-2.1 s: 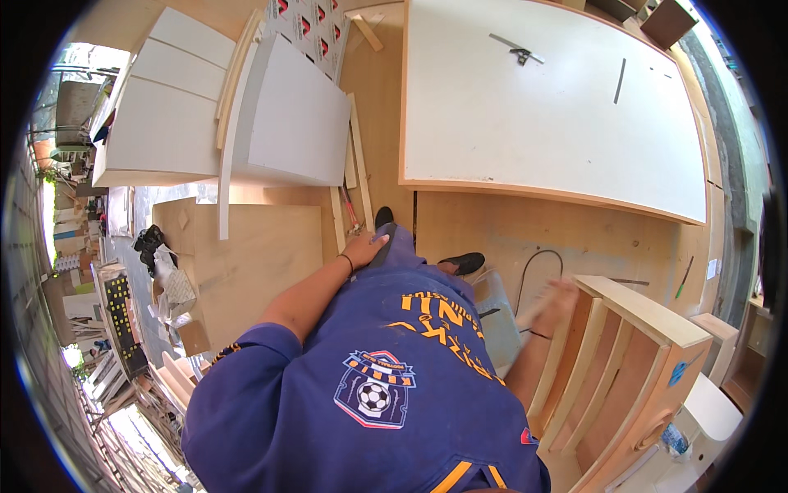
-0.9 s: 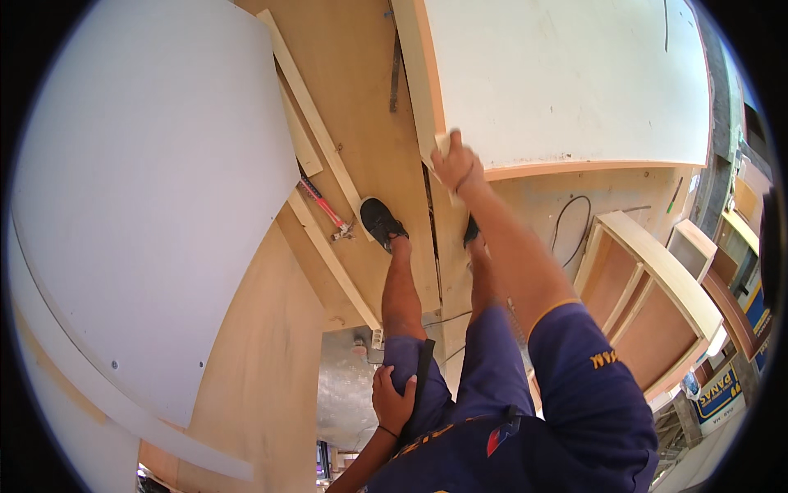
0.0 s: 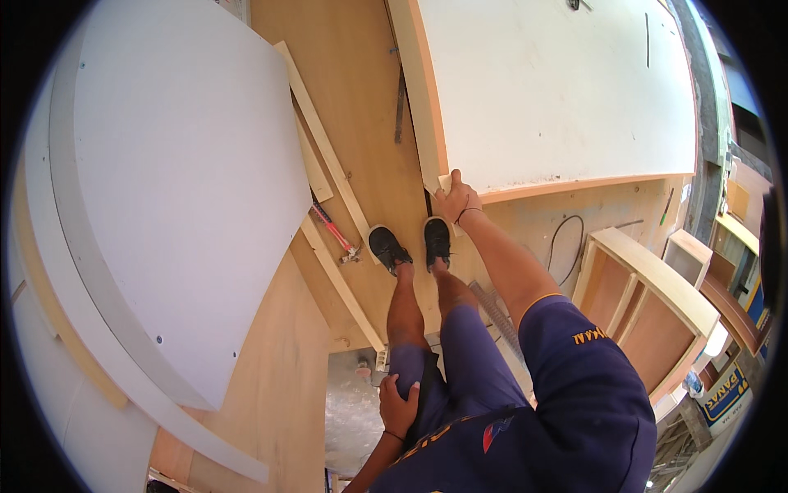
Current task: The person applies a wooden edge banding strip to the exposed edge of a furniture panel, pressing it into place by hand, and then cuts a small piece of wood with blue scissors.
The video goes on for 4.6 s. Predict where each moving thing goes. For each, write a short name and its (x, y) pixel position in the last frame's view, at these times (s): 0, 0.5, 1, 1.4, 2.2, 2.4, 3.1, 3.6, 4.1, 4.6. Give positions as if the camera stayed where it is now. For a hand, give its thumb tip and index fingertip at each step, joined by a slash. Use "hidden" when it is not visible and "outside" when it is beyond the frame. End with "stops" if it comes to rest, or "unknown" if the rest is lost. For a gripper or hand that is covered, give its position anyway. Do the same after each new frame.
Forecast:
pale wooden pressing block: (448, 197) (444, 163) (433, 95) (421, 38) outside outside outside outside outside (523, 112)
flat dark metal blade: (428, 370) (411, 340) (388, 298) (365, 253) (300, 112) (293, 89) (296, 20) outside hidden hidden
left hand: (416, 386)/(396, 377) (408, 369)/(385, 360) (394, 334)/(374, 334) (379, 231)/(365, 240) (318, 91)/(304, 114) (313, 66)/(305, 94) outside/(313, 0) outside outside outside
right hand: (441, 192)/(455, 177) (436, 154)/(449, 138) (424, 87)/(438, 77) (410, 30)/(426, 22) outside outside outside outside outside (514, 81)/(540, 118)

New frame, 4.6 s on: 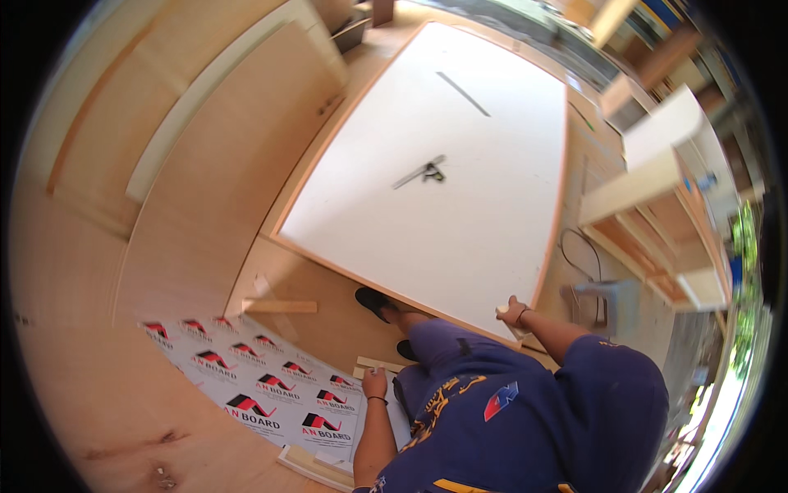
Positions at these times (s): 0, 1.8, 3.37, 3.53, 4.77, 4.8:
pale wooden pressing block: (507, 317) (618, 363) (685, 182) (683, 185) (688, 189) (688, 189)
left hand: (381, 365)/(374, 369) (486, 371)/(479, 378) (570, 164)/(561, 170) (575, 164)/(567, 170) (599, 114)/(595, 117) (597, 114)/(594, 117)
right hand: (496, 317)/(512, 303) (606, 365)/(614, 361) (683, 191)/(684, 180) (682, 195)/(681, 187) (636, 166)/(633, 167) (636, 169)/(632, 171)

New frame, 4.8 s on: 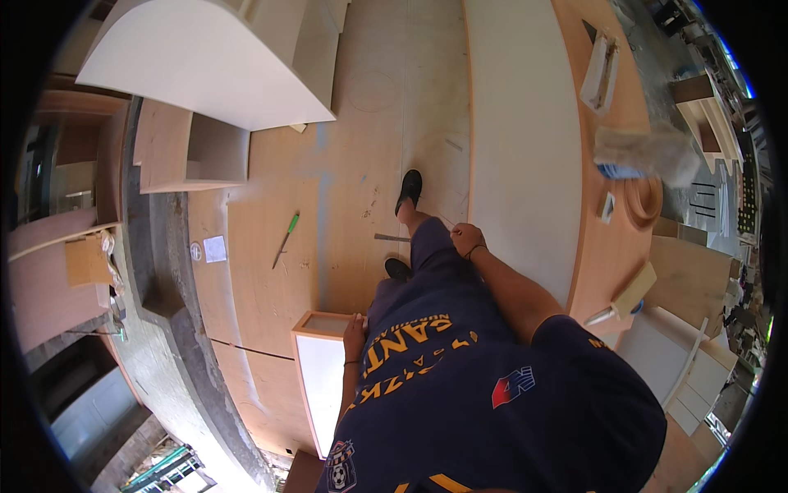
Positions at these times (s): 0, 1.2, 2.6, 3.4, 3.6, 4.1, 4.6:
flat dark metal blade: hidden (310, 232) (402, 273) (503, 395) (543, 390) (610, 343) hidden
left hand: (358, 320)/(359, 315) (348, 250)/(326, 239) (393, 273)/(418, 269) (500, 391)/(510, 388) (542, 384)/(543, 380) (606, 347)/(606, 341) (651, 342)/(651, 338)
right hand: (452, 233)/(451, 235) (451, 164)/(453, 162) (414, 288)/(409, 289) (508, 403)/(499, 403) (551, 398)/(540, 397) (601, 376)/(594, 374) (606, 375)/(603, 373)

